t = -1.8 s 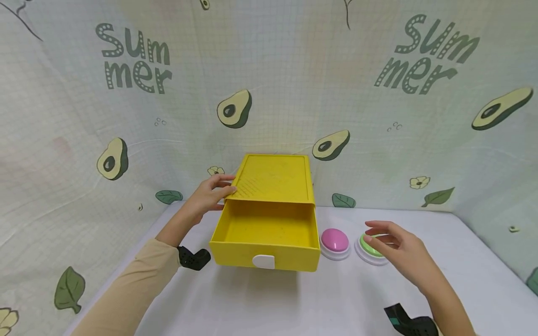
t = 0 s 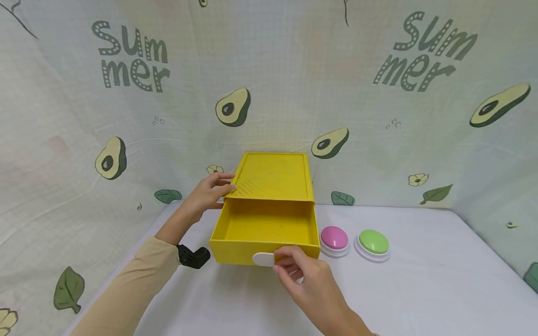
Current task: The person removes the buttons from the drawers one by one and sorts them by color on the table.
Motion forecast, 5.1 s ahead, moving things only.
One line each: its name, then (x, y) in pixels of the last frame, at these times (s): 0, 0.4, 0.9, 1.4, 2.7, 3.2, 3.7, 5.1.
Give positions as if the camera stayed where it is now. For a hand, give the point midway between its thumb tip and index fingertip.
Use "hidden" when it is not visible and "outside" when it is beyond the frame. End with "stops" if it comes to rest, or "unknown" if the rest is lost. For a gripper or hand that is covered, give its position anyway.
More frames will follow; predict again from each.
yellow drawer with white handle: (266, 235) (266, 235) (265, 231) (266, 226) (270, 212) stops
right hand: (275, 269) (276, 267) (274, 260) (275, 249) (279, 226) (279, 225) (281, 229) (277, 243)

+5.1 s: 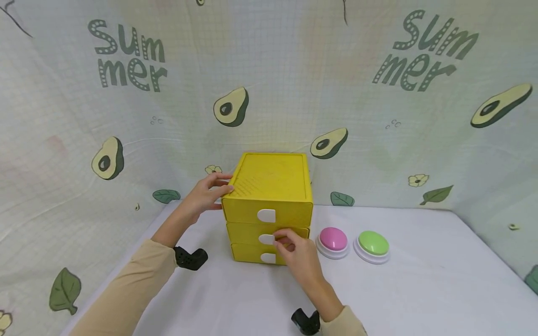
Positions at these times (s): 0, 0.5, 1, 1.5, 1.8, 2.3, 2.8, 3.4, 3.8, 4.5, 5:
yellow drawer with white handle: (267, 236) (268, 238) (267, 239) (266, 240) (266, 243) (266, 247) (265, 249) (265, 251) (265, 254) (265, 257) (265, 259)
right hand: (275, 244) (274, 245) (274, 247) (274, 251) (274, 256) (274, 263) (275, 268) (274, 270) (273, 276) (272, 285) (271, 289)

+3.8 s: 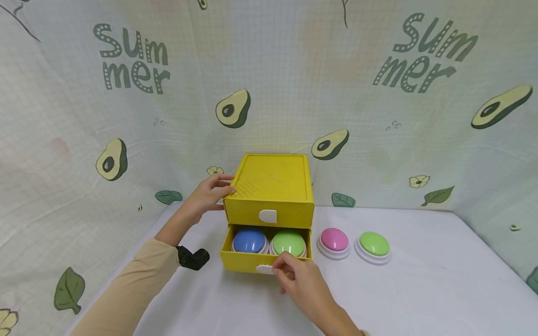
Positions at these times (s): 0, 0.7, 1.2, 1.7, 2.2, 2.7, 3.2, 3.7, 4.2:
yellow drawer with white handle: (266, 254) (266, 256) (266, 259) (266, 260) (266, 262) (265, 264) stops
right hand: (275, 276) (274, 284) (273, 288) (271, 293) (270, 299) (269, 306) (269, 311) (269, 311) (275, 302)

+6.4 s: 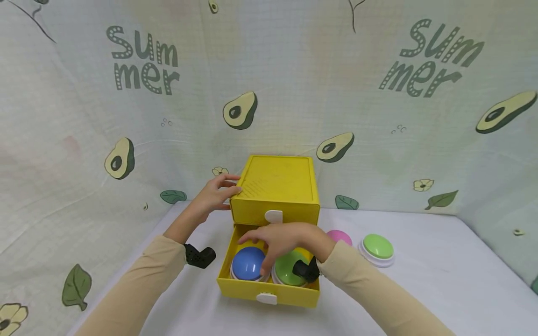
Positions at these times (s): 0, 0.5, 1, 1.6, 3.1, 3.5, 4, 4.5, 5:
blue button with white base: (250, 265) (250, 265) (249, 264) (250, 265) (253, 252) (264, 252) (295, 255) (328, 246) (366, 234)
right hand: (250, 262) (248, 267) (248, 269) (249, 269) (253, 253) (264, 254) (297, 258) (333, 247) (373, 233)

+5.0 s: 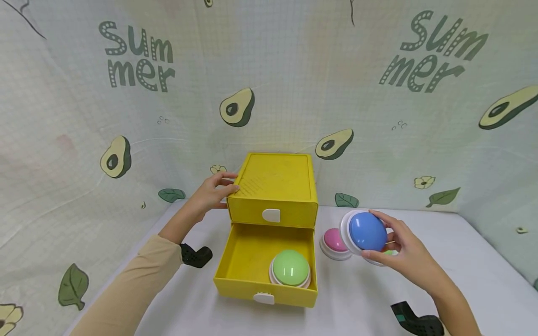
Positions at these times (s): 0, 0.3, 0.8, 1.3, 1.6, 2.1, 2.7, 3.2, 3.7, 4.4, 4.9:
blue button with white base: (365, 233) (382, 230) (411, 233) (423, 248) stops
right hand: (372, 233) (390, 230) (421, 233) (435, 247) (436, 250) (436, 250) (435, 250) (434, 250) (435, 251) (440, 244) (411, 231)

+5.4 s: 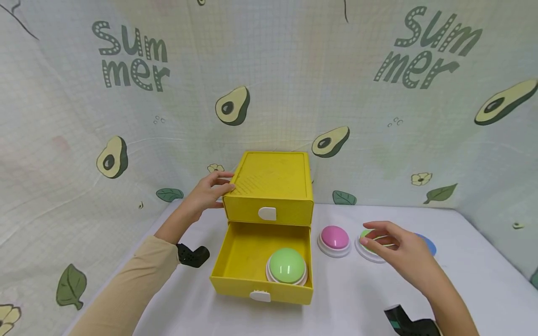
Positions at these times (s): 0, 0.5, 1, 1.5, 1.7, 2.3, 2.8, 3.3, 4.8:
green button with white base: (287, 267) (287, 267) (287, 267) (287, 267) (287, 267) (287, 267) (285, 268) (286, 268) (285, 249)
right hand: (367, 236) (324, 248) (300, 253) (286, 260) (286, 261) (285, 268) (284, 273) (283, 275) (282, 256)

